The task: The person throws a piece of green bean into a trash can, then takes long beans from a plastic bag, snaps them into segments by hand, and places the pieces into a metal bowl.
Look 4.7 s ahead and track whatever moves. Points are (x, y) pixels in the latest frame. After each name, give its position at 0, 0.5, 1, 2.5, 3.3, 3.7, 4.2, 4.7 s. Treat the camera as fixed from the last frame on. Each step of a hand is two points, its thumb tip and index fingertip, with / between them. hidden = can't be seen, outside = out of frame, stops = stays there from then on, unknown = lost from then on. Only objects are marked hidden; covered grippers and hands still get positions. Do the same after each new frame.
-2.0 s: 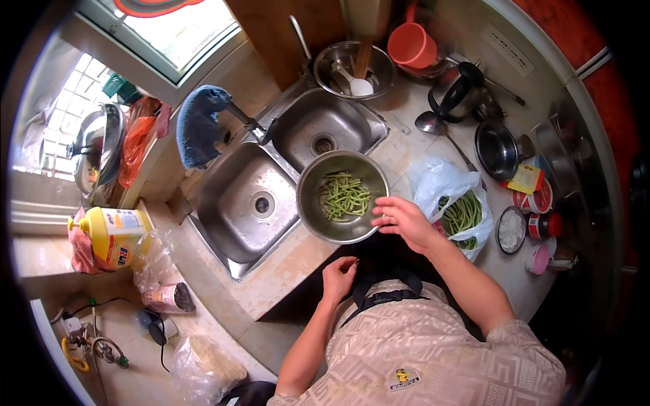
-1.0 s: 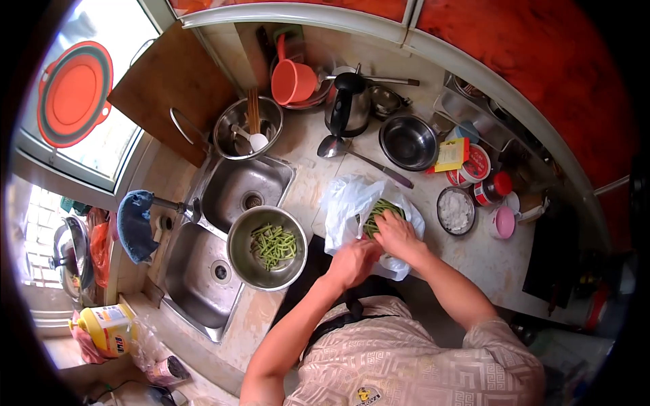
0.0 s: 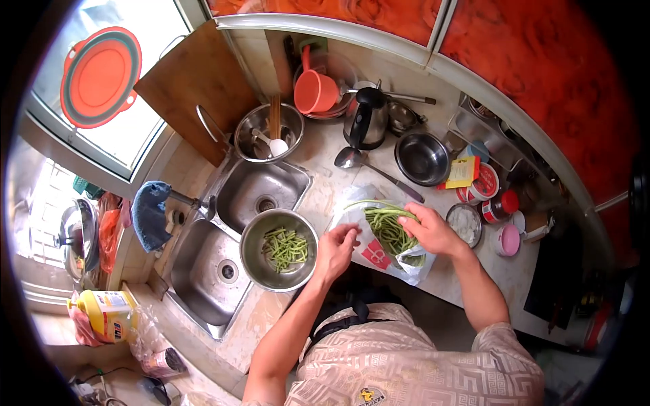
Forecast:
single long green bean: (388, 213) (391, 162) (331, 226) (278, 268) (241, 296) (252, 298) (254, 293) (265, 322)
small bunch of long green beans: (398, 213) (407, 166) (364, 225) (375, 210) stops
left hand: (355, 231)/(357, 225) (363, 236)/(369, 227) (329, 223)/(348, 213) (278, 262)/(277, 254) (240, 287)/(248, 283) (243, 292)/(265, 285) (259, 303)/(264, 282) (264, 313)/(266, 305)
right hand: (403, 218)/(407, 222) (409, 194)/(401, 203) (373, 228)/(362, 237) (324, 281)/(320, 296) (287, 287)/(283, 298) (279, 310)/(285, 320) (266, 295)/(267, 300) (275, 324)/(282, 331)

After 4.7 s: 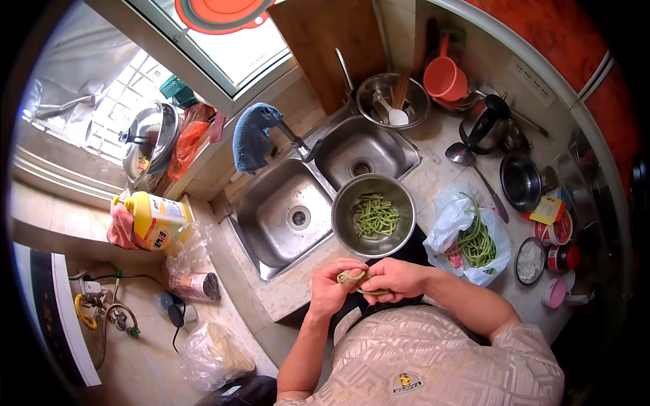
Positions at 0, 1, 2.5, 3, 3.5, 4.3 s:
single long green bean: (355, 281) (366, 274) (376, 265) (386, 251) hidden hidden
small bunch of long green beans: (474, 212) (474, 212) (474, 212) (474, 212) (474, 212) (498, 218)
left hand: (359, 273)/(363, 265) (362, 282)/(360, 276) (368, 272)/(364, 264) (382, 260)/(379, 251) (370, 264)/(365, 248) (407, 273)/(410, 263)
right hand: (366, 287)/(369, 295) (377, 276)/(378, 273) (390, 266)/(387, 273) (408, 271)/(406, 272) (419, 282)/(421, 277) (496, 223)/(499, 226)

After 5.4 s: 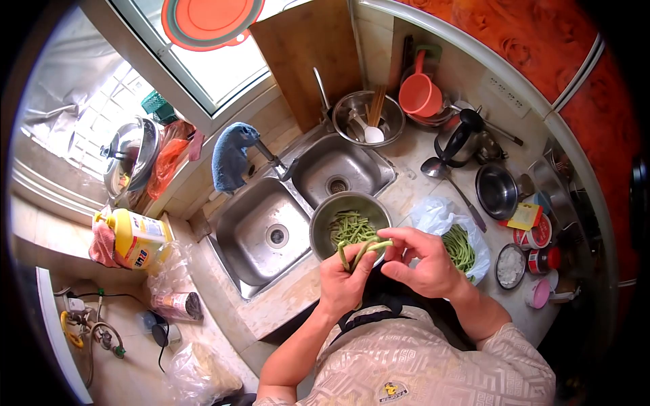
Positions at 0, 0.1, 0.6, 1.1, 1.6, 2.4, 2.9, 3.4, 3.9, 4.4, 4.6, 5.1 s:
small bunch of long green beans: (357, 256) (355, 265) (345, 288) (343, 290) (331, 281) (343, 314) (313, 291) (285, 288) (287, 292) (324, 290) (317, 291) (297, 301)
left hand: (371, 254)/(375, 246) (371, 263)/(373, 254) (359, 284)/(359, 278) (356, 280)/(353, 274) (351, 281)/(348, 276) (354, 300)/(346, 288) (324, 283)/(325, 283) (293, 279)/(294, 277) (298, 281)/(299, 279) (338, 288)/(339, 285) (329, 286)/(330, 282) (311, 294)/(310, 290)
right hand: (386, 262)/(384, 244) (381, 260)/(378, 246) (384, 278)/(379, 274) (380, 242)/(377, 252) (367, 264)/(371, 271) (356, 276)/(354, 283) (349, 294)/(352, 300) (380, 270)/(381, 282) (380, 277)/(379, 285) (355, 294)/(353, 302) (363, 282)/(361, 290) (365, 217)/(352, 224)

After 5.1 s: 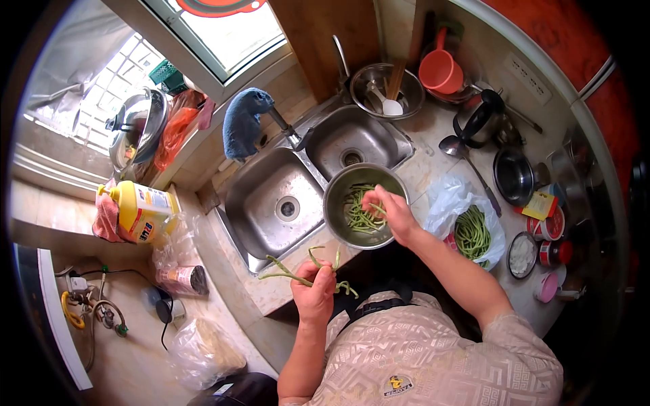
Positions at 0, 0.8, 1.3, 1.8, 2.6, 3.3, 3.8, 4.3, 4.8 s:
small bunch of long green beans: (310, 276) (309, 274) (340, 271) (335, 276) (329, 239) (341, 245) (376, 268) (362, 275) (364, 268)
left hand: (325, 269)/(325, 264) (325, 268)/(327, 261) (358, 269)/(366, 267) (357, 278)/(358, 282) (343, 228)/(342, 221) (360, 244)/(367, 238) (384, 275)/(387, 274) (370, 278)/(374, 279) (372, 270)/(379, 273)
right hand: (384, 189)/(370, 197) (398, 251)/(384, 238) (377, 252)/(374, 265) (370, 266)/(365, 264) (410, 264)/(406, 268) (388, 252)/(385, 252) (397, 231)/(375, 246) (388, 264)/(382, 267) (395, 246)/(389, 247)

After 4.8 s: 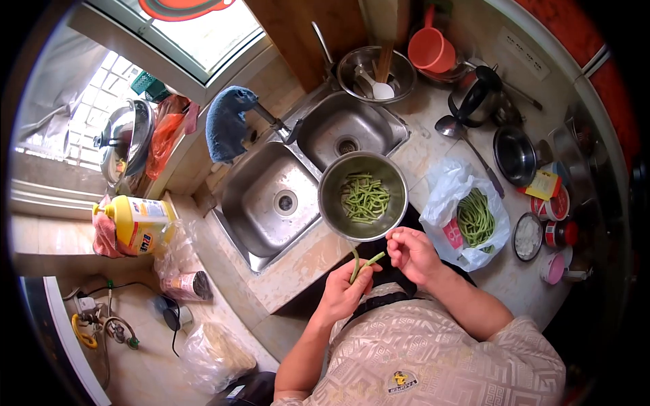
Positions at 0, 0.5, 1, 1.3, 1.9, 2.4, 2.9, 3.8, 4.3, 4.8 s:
small bunch of long green beans: (362, 266) (358, 269) (365, 280) (368, 289) (340, 281) (352, 270) (345, 256) (343, 281) (347, 289) (343, 280)
left hand: (370, 269)/(378, 270) (370, 275)/(378, 268) (373, 284)/(377, 283) (377, 288)/(378, 285) (345, 273)/(365, 271) (364, 261)/(365, 238) (269, 265)/(278, 242) (329, 274)/(338, 262) (357, 285)/(365, 280) (341, 279)/(343, 270)
right hand: (394, 239)/(388, 241) (398, 254)/(393, 247) (392, 275)/(389, 268) (392, 279)/(396, 278) (400, 255)/(401, 249) (378, 269)/(371, 257) (407, 254)/(407, 248) (392, 266)/(395, 262) (383, 269)/(370, 263) (383, 250)/(376, 260)

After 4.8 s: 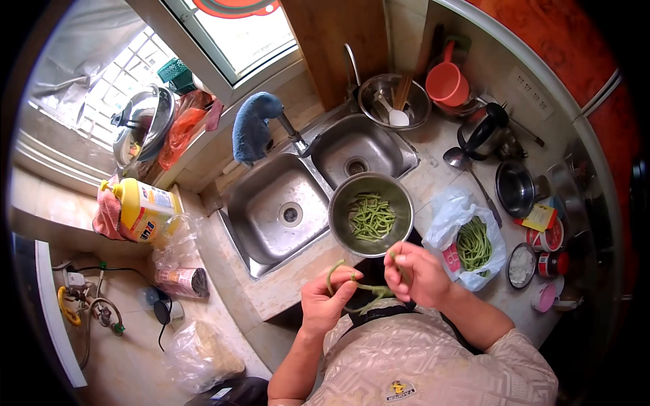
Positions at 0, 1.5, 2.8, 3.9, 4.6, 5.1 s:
small bunch of long green beans: (357, 284) (331, 278) (329, 294) (375, 289) (361, 250) (353, 265)
left hand: (355, 283)/(358, 275) (311, 275)/(333, 270) (327, 290)/(334, 285) (375, 290)/(377, 287) (371, 249)/(363, 234) (346, 252)/(360, 250)
right hand: (397, 259)/(389, 267) (364, 293)/(359, 301) (365, 255)/(362, 263) (379, 280)/(380, 289) (411, 278)/(408, 280) (400, 263)/(397, 264)

